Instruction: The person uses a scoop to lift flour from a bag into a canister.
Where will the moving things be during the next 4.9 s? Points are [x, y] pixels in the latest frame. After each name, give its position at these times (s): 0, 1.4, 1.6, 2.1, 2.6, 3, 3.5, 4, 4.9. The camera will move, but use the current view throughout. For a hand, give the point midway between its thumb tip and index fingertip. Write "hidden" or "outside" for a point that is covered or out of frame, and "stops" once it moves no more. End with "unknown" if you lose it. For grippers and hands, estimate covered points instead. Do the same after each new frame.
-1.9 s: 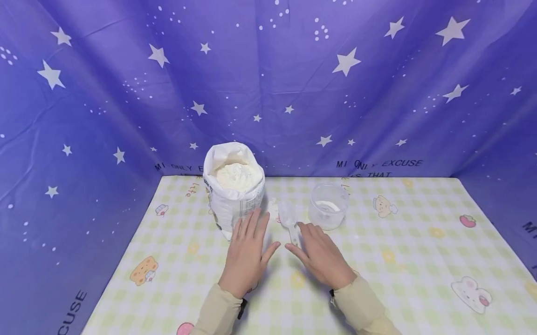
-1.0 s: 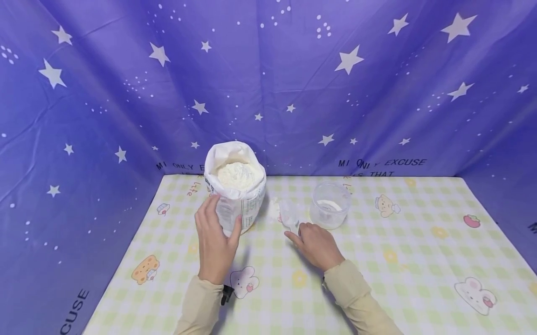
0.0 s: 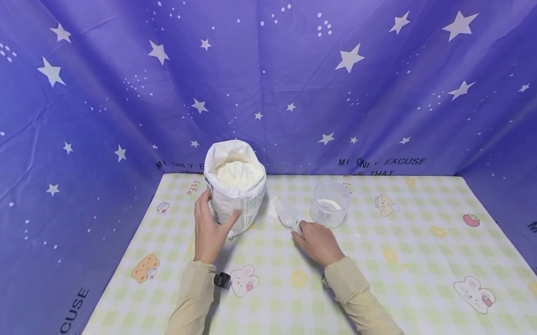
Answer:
translucent plastic scoop: [289, 217] [288, 210] [289, 209] [291, 204] [295, 196] [295, 186] [290, 177] [284, 174] [275, 172]
right hand: [305, 237] [306, 218] [308, 214] [313, 206] [322, 197] [323, 187] [318, 177] [310, 173] [297, 169]

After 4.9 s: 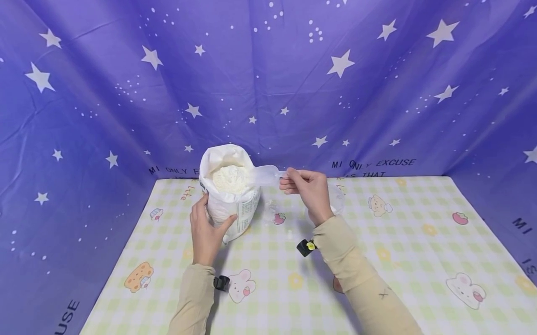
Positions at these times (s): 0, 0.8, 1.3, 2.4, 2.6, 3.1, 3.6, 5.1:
translucent plastic scoop: [270, 175] [258, 174] [249, 175] [236, 180] [237, 179] [243, 178] [250, 177] [303, 179]
right hand: [292, 172] [279, 171] [270, 171] [251, 175] [256, 175] [265, 177] [274, 177] [338, 180]

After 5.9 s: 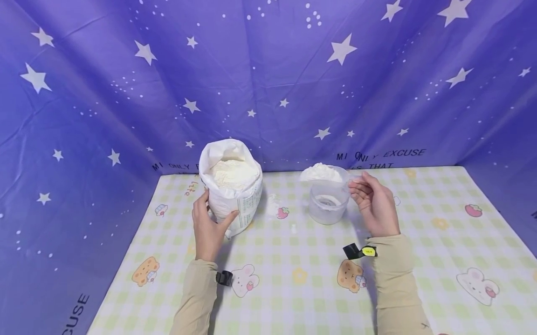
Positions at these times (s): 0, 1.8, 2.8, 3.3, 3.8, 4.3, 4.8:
translucent plastic scoop: [331, 175] [353, 187] [349, 187] [349, 185] [350, 184] [342, 184] [330, 177]
right hand: [368, 175] [383, 176] [376, 176] [377, 177] [380, 176] [374, 175] [361, 166]

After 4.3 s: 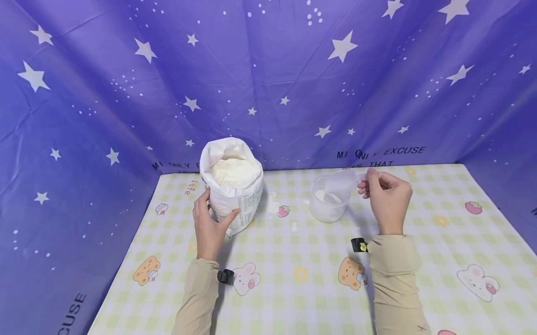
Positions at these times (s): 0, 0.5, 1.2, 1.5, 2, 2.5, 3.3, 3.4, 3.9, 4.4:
translucent plastic scoop: [343, 181] [332, 175] [300, 166] [291, 164] [278, 163] [271, 165] [258, 170] [257, 170] [248, 173] [241, 174]
right hand: [375, 172] [362, 164] [329, 153] [318, 152] [304, 151] [293, 151] [279, 159] [276, 159] [266, 165] [257, 169]

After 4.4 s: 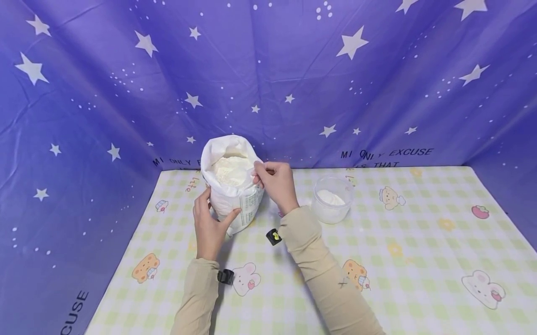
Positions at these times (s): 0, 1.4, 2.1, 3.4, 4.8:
translucent plastic scoop: [243, 174] [242, 179] [248, 173] [274, 169] [313, 172]
right hand: [260, 169] [258, 175] [271, 171] [303, 168] [349, 173]

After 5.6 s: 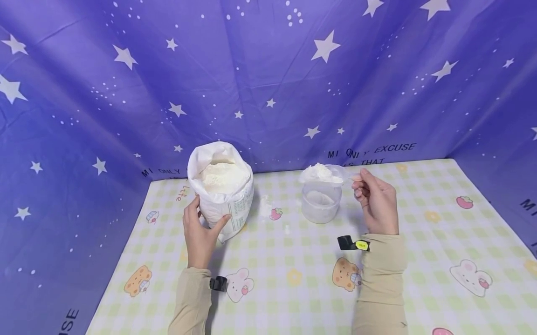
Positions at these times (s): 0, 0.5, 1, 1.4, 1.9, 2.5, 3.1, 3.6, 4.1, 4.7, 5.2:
translucent plastic scoop: [331, 175] [339, 179] [343, 183] [343, 184] [342, 183] [341, 182] [337, 179] [340, 177] [325, 170] [283, 165] [260, 166]
right hand: [366, 173] [375, 175] [377, 177] [374, 176] [371, 174] [369, 173] [361, 172] [367, 171] [353, 162] [305, 158] [280, 159]

